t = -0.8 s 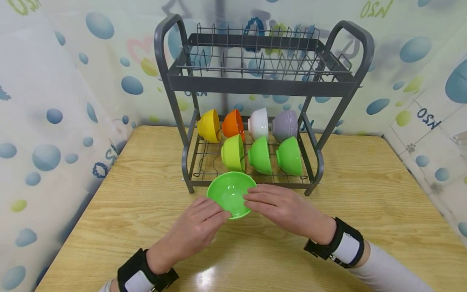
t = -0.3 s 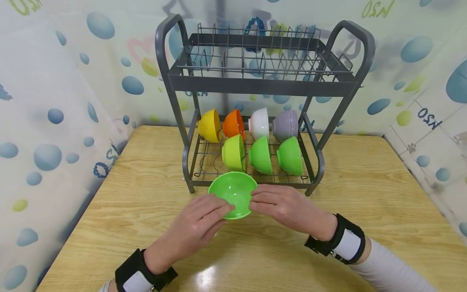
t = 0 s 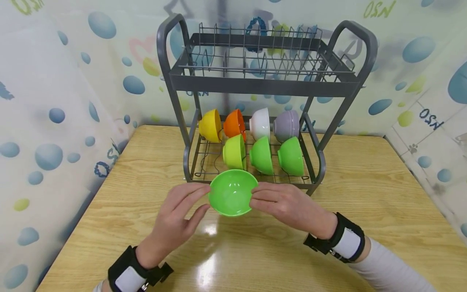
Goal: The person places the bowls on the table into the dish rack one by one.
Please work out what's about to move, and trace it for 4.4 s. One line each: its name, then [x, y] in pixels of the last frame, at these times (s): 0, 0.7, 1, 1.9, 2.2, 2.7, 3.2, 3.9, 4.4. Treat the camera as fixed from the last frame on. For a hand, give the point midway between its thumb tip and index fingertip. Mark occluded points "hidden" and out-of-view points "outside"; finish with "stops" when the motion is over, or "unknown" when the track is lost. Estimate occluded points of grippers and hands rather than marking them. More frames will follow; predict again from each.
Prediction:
green plastic bowl: [233, 192] [214, 169] [209, 147] [213, 144] [210, 149] [210, 151] [209, 153] [207, 153] [205, 152]
left hand: [205, 196] [177, 165] [181, 167] stops
right hand: [249, 204] [232, 179] [226, 157] [223, 144] [219, 148] [215, 150] [212, 153] [205, 158] [200, 158]

